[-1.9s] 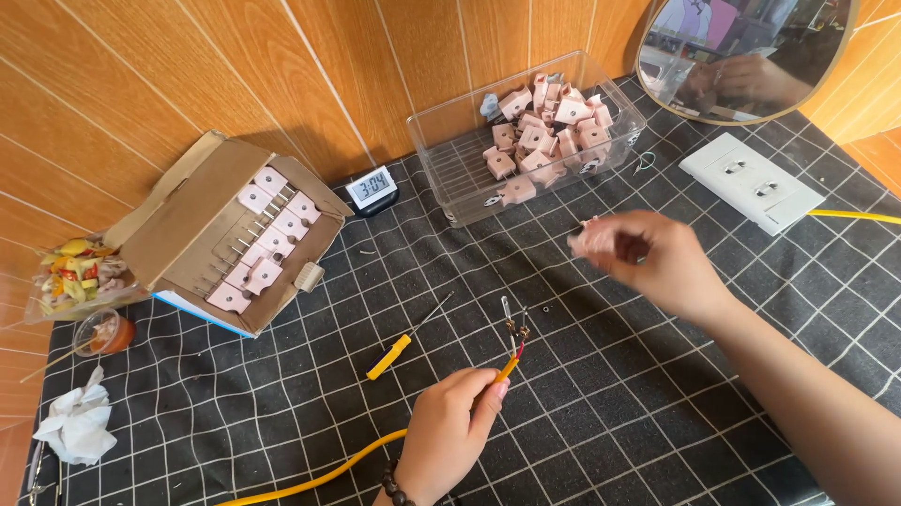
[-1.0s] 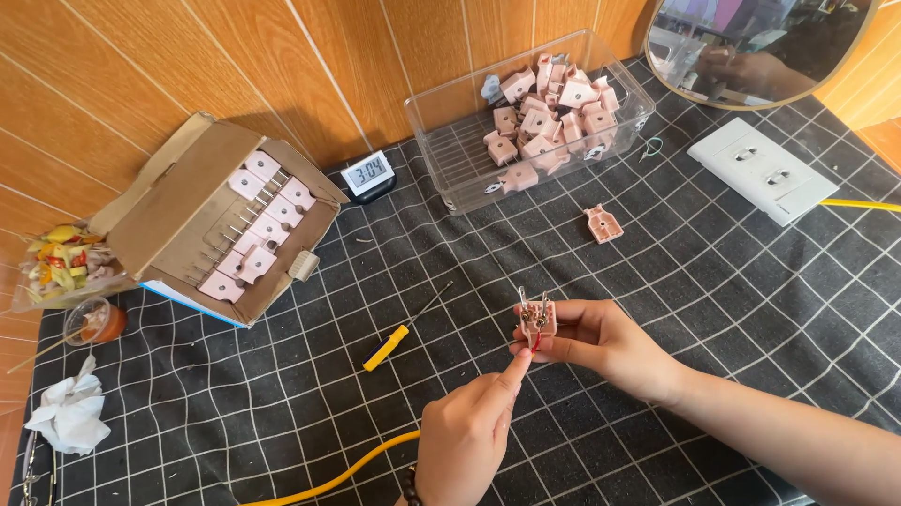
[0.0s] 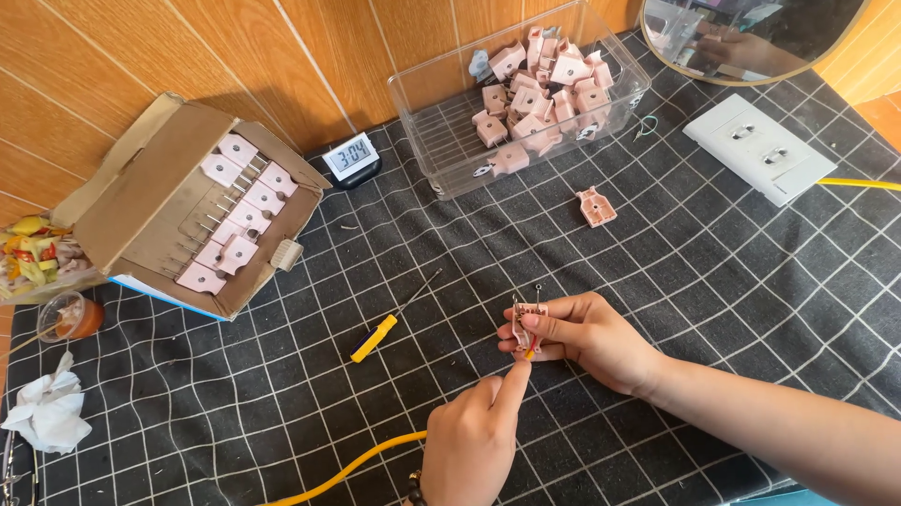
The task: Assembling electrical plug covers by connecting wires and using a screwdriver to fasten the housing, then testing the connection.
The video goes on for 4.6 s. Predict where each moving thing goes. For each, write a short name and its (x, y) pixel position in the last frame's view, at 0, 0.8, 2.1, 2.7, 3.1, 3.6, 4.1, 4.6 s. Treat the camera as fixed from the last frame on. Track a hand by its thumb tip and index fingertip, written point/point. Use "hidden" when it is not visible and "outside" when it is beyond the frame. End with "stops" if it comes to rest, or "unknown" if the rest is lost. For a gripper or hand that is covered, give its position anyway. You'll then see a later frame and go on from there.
yellow cable with wired prongs: (383, 446) (368, 489) (452, 429) (343, 462) (349, 464) (455, 441) (451, 475) (431, 478)
pink plug housing base: (529, 319) (515, 365) (500, 330) (508, 340) (505, 331) (510, 348) (504, 430) (504, 468)
pink plug cover half: (595, 208) (595, 208) hidden (500, 341) (497, 333) (511, 350) (510, 427) (504, 463)
left hand: (497, 392)/(521, 359) (498, 362)/(502, 354) (458, 336)/(452, 303) (514, 370)/(501, 323) (510, 361)/(503, 322) (476, 340)/(474, 302) (514, 335)/(532, 310) (492, 333)/(490, 307)
right hand: (527, 320)/(504, 320) (507, 378)/(503, 385) (492, 327)/(492, 352) (495, 334)/(485, 347) (508, 349)/(483, 344) (496, 378)/(486, 368) (498, 460)/(483, 429) (500, 481)/(479, 453)

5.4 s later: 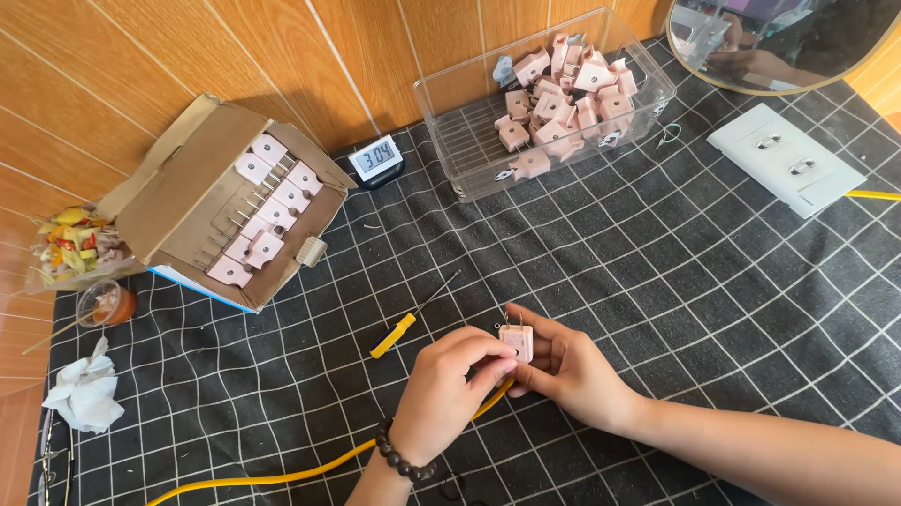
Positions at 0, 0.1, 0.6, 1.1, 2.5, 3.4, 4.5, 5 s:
yellow cable with wired prongs: (345, 458) (345, 459) (333, 450) (329, 453) (403, 410) (339, 436) (353, 421) (352, 420)
pink plug housing base: (517, 343) (515, 344) (480, 330) (469, 325) (525, 303) (530, 288) stops
pink plug cover half: (515, 346) (514, 347) (478, 333) (467, 328) (525, 306) (525, 292) stops
yellow-handled screwdriver: (405, 323) (405, 323) (405, 323) (405, 323) (405, 323) (455, 353) (461, 344) (455, 337)
left hand: (510, 363)/(513, 355) (512, 361)/(511, 353) (490, 341)/(487, 322) (472, 332)/(476, 309) (417, 334)/(401, 291) (458, 350)/(452, 346) (443, 359)/(470, 352) (458, 345)/(446, 315)
right hand: (510, 372)/(505, 306) (509, 374)/(511, 297) (504, 372)/(500, 299) (512, 347)/(515, 344) (530, 333)/(528, 315) (530, 317)/(530, 302) (521, 316)/(526, 302) (522, 315)/(526, 302)

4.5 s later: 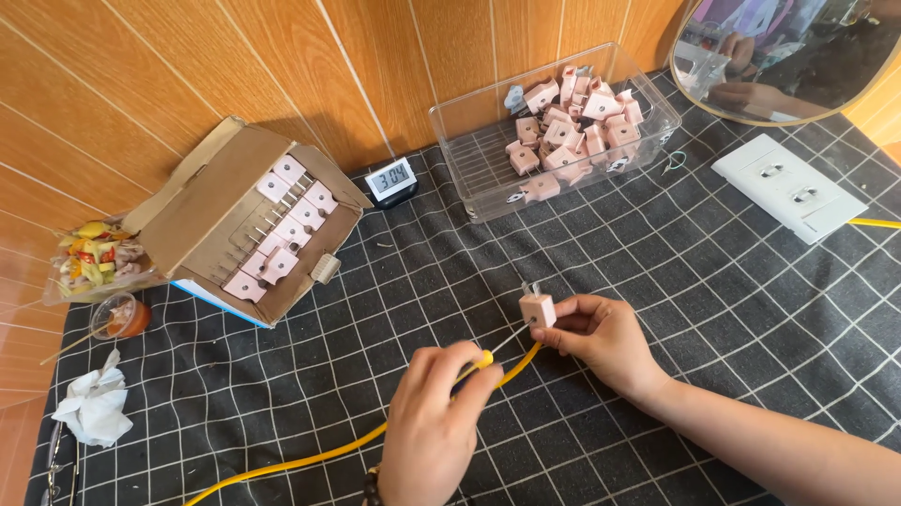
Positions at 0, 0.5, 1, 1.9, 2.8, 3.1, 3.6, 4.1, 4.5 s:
yellow cable with wired prongs: (366, 439) (365, 438) (367, 438) (364, 439) (341, 447) (352, 442) (361, 435) (351, 441) (352, 441)
yellow-handled screwdriver: (479, 363) (472, 356) (477, 357) (474, 348) (457, 364) (468, 374) (478, 374) (464, 356) (466, 356)
left hand: (460, 377)/(488, 371) (476, 363)/(464, 333) (472, 369)/(472, 348) (459, 364)/(476, 348) (463, 378)/(455, 347) (472, 378)/(470, 365) (487, 391)/(492, 384) (468, 369)/(455, 335) (472, 370)/(458, 340)
right hand: (536, 336)/(540, 322) (536, 335)/(540, 323) (535, 334)/(539, 322) (533, 335)/(550, 329) (541, 327)/(534, 303) (540, 329)/(534, 311) (533, 341)/(539, 324) (532, 337)/(545, 325) (533, 332)/(539, 321)

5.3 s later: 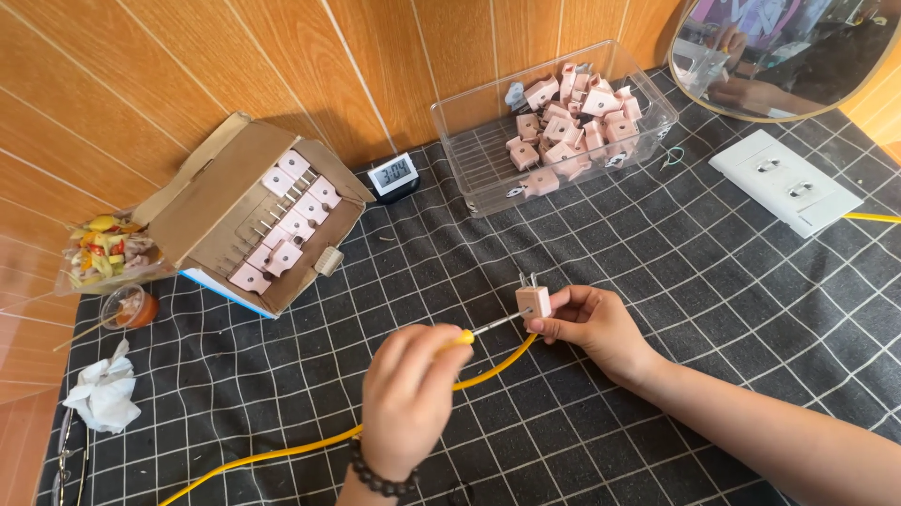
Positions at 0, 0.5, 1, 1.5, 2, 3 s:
yellow cable with wired prongs: (352, 432) (350, 429) (358, 426) (324, 446) (346, 420) (301, 437)
pink plug housing base: (535, 302) (537, 295) (532, 303) (533, 314) (551, 329) (491, 370)
pink plug cover half: (529, 305) (537, 299) (527, 307) (529, 317) (545, 329) (494, 370)
yellow-handled screwdriver: (463, 337) (464, 353) (472, 350) (409, 316) (389, 313) (389, 313)
white double power socket: (784, 183) (784, 183) (784, 183) (784, 183) (784, 183) (742, 189)
left hand: (459, 348)/(465, 346) (458, 356)/(463, 349) (468, 362)/(480, 358) (400, 331)/(411, 325) (553, 395)/(544, 364) (485, 395)/(472, 357)
right hand: (534, 327)/(540, 315) (537, 314)/(519, 293) (530, 329)/(535, 315) (528, 342)/(540, 317) (539, 342)/(530, 320) (740, 237)/(760, 185)

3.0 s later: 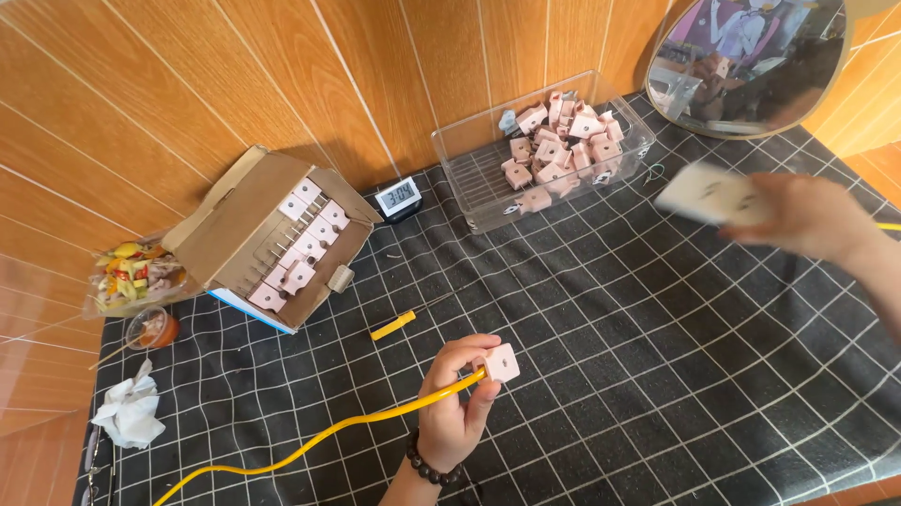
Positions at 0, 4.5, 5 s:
yellow cable with wired prongs: (335, 427) (355, 425) (355, 425)
pink plug housing base: (500, 364) (520, 345) (520, 345)
pink plug cover half: (503, 364) (520, 349) (520, 349)
white double power socket: (718, 198) (542, 343) (539, 345)
right hand: (720, 241)/(735, 194) (564, 378)/(533, 310) (563, 378)/(532, 299)

